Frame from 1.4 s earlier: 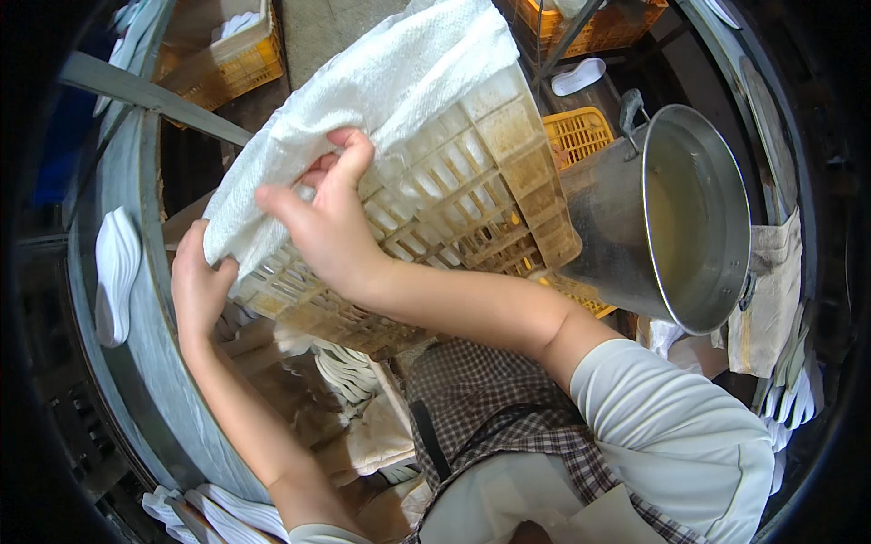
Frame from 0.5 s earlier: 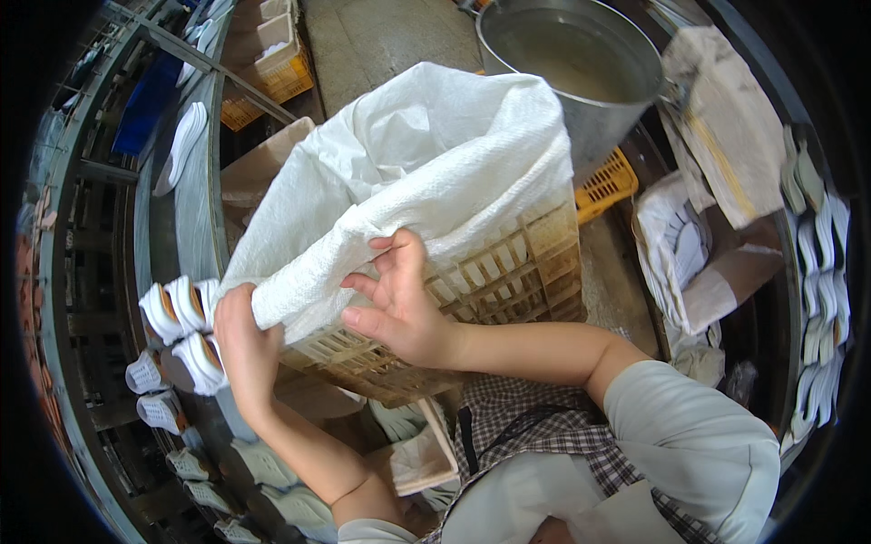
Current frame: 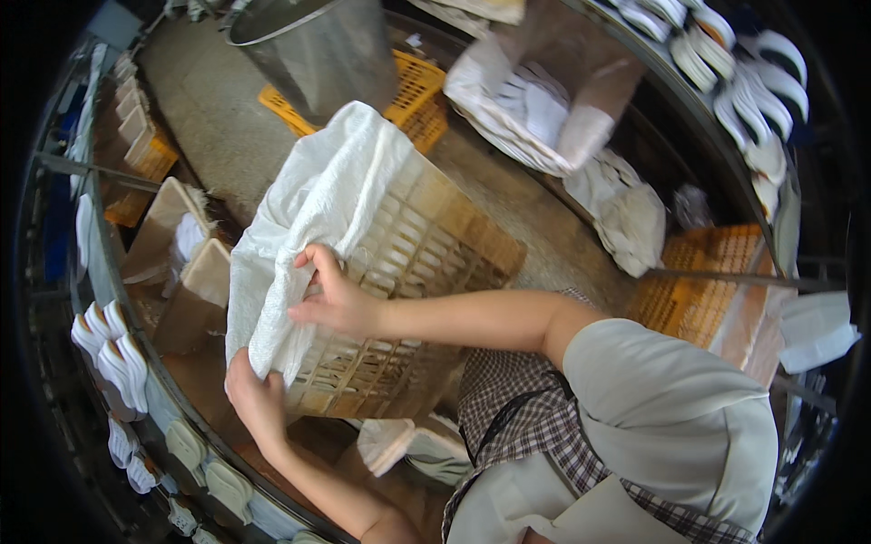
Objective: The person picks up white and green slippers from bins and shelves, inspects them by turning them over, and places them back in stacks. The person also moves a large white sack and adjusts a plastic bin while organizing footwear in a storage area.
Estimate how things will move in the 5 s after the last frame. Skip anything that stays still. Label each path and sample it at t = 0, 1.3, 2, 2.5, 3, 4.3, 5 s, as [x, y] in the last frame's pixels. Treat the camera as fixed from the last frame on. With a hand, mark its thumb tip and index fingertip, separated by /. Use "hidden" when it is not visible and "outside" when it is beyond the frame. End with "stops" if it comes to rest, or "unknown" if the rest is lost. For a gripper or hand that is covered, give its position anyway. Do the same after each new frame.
plastic crate lined with white sack: [365, 269] [629, 228] [635, 223] [645, 180] [645, 177] [666, 153] [666, 153]
left hand: [266, 377]/[250, 354] [519, 326]/[492, 330] [581, 282]/[578, 277] [636, 223]/[628, 222] [594, 259]/[583, 260] [335, 344]/[333, 343] [292, 287]/[284, 303]
right hand: [294, 314]/[297, 264] [730, 201]/[737, 177] [752, 147]/[765, 140] [644, 202]/[647, 177] [645, 249]/[651, 243] [465, 251]/[466, 245] [453, 243]/[456, 243]

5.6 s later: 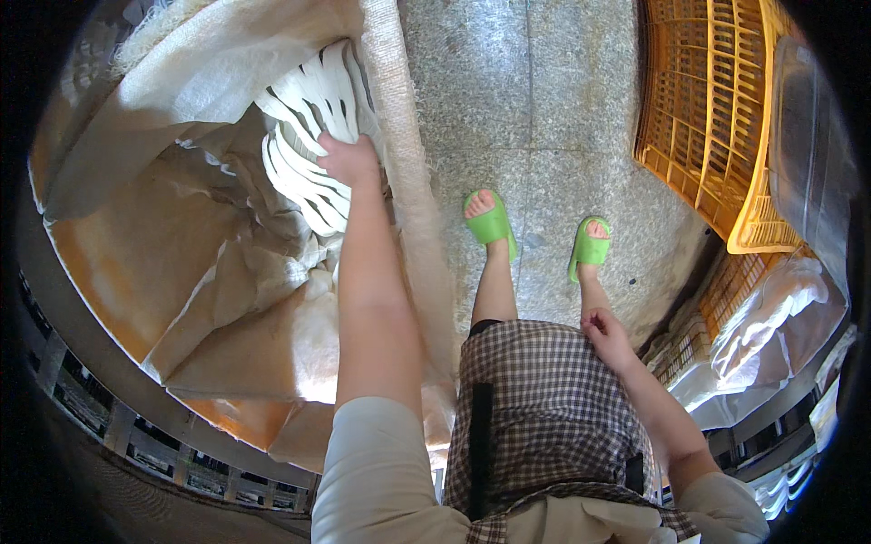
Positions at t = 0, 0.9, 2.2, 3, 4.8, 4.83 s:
stack of cream soles: [317, 102] [650, 437] [648, 380] [700, 469] [698, 412] [698, 412]
stack of cream soles: [303, 184] [303, 184] [224, 209] [626, 498] [665, 424] [677, 420]
left hand: [362, 136]/[327, 134] [513, 483]/[540, 444] [202, 218]/[168, 250] [596, 490]/[599, 514] [675, 458]/[694, 459] [676, 460]/[694, 460]
right hand: [586, 324]/[585, 323] [536, 456]/[521, 397] [649, 371]/[675, 287] [695, 462]/[713, 460] [670, 452]/[683, 444] [675, 449]/[687, 444]

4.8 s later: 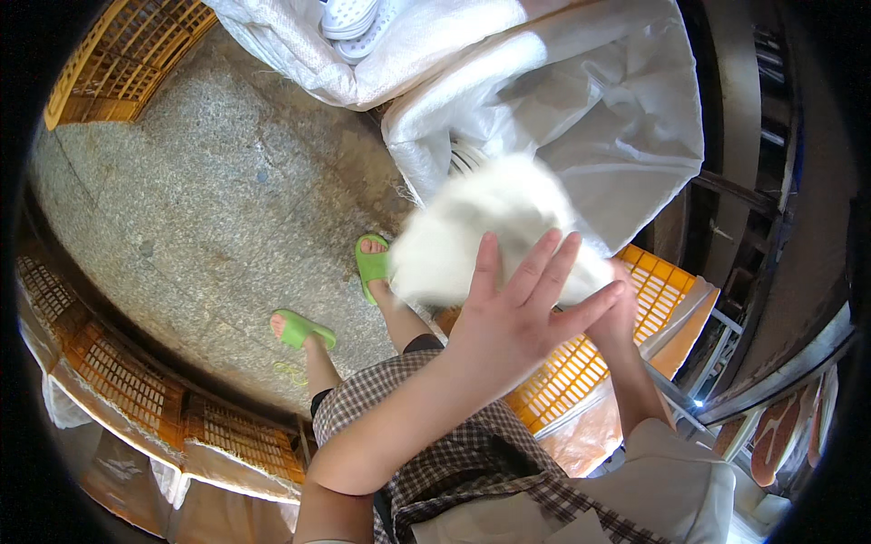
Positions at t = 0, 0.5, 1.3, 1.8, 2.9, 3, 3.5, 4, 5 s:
stack of cream soles: [483, 234] [490, 138] [520, 133] [520, 133] hidden hidden hidden hidden hidden
left hand: [545, 322]/[600, 275] [392, 345]/[377, 307] [351, 397]/[333, 374] outside/[199, 528] unknown
right hand: [567, 295]/[588, 259] [497, 171]/[518, 141] [541, 151]/[549, 142] [304, 505]/[322, 489] unknown

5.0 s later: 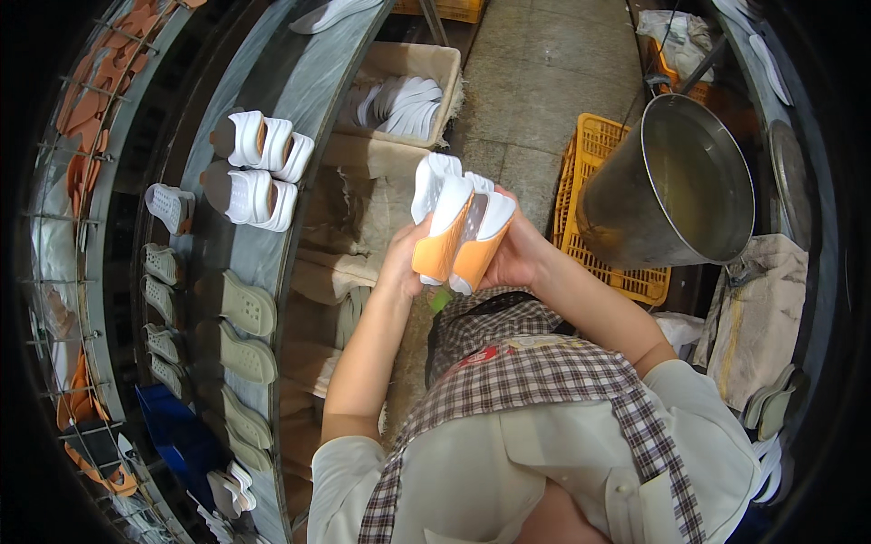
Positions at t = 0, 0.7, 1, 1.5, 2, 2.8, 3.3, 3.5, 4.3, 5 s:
pair of white soles with orange tread: [456, 222] [451, 221] [433, 193] [429, 183] [432, 207] [355, 230] [332, 246] [186, 207] [209, 143] [210, 143]
left hand: [429, 209]/[446, 213] [426, 212]/[431, 203] [416, 198]/[408, 172] [423, 213]/[401, 173] [410, 199]/[421, 184] [351, 229]/[395, 180] [326, 229]/[342, 210] [191, 188]/[204, 165] [197, 157]/[217, 145] [182, 227]/[183, 230]
right hand: [495, 186]/[447, 219] [492, 177]/[449, 201] [497, 194]/[451, 161] [491, 231]/[469, 171] [498, 209]/[477, 178] [569, 203]/[511, 166] [442, 237]/[419, 192] [459, 234]/[447, 217] [453, 247]/[453, 243] [435, 270]/[439, 264]

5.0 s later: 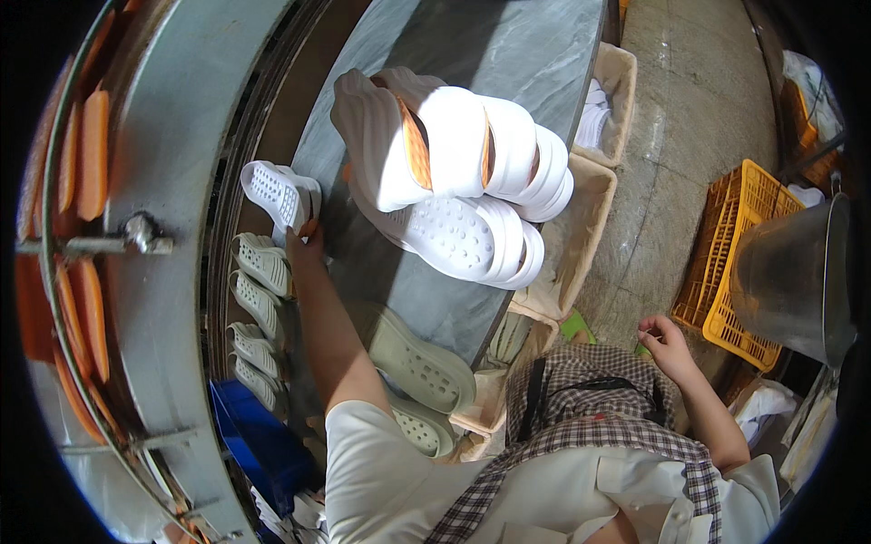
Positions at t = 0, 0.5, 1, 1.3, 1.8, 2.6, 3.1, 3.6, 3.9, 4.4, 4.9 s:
pair of white soles with orange tread: [280, 197] [325, 356] [620, 518] [617, 494] [595, 476] [609, 481] [603, 499] [597, 506] [591, 515] outside [595, 500]
left hand: [295, 222]/[295, 223] [369, 438]/[364, 402] [578, 525]/[563, 470] [589, 455]/[601, 434] [572, 451]/[588, 437] [602, 458]/[624, 446] [582, 480]/[577, 443] [573, 488]/[565, 444] [584, 491]/[598, 469] [517, 531]/[558, 506] [576, 480]/[595, 456]
right hand: [640, 337]/[642, 329] [579, 389]/[575, 348] [669, 475]/[638, 437] [664, 456]/[621, 446] [642, 438]/[601, 441] [649, 436]/[612, 441] [637, 498]/[626, 459] [635, 513]/[632, 480] [638, 494]/[623, 484] [704, 491]/[666, 475] [642, 518]/[613, 470]

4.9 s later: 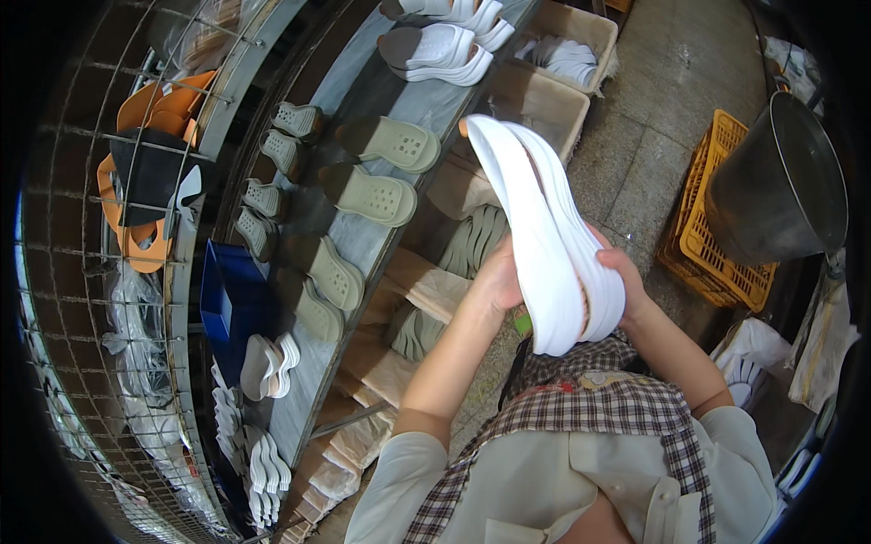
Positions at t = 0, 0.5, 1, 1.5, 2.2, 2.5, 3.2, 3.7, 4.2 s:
pair of white soles with orange tread: [547, 234] [409, 71] [409, 40] stops
pair of green soles: [283, 152] [283, 152] [283, 152] [280, 149] [283, 123] [460, 197] [557, 265] [557, 271] [539, 224]
left hand: [526, 222]/[547, 218] [372, 67]/[397, 59] [373, 34]/[402, 35] [303, 128]/[299, 138] [286, 184]/[298, 172] [432, 313]/[432, 265] [541, 249]/[550, 251] [542, 253]/[550, 253] [536, 235]/[534, 209]
right hand: [608, 246]/[565, 216] [621, 241]/[606, 234] [621, 271]/[615, 271] [598, 275]/[595, 276] [523, 270]/[528, 252] [514, 219]/[506, 189] [595, 239]/[555, 258] [593, 242]/[554, 262] [578, 241]/[568, 200]

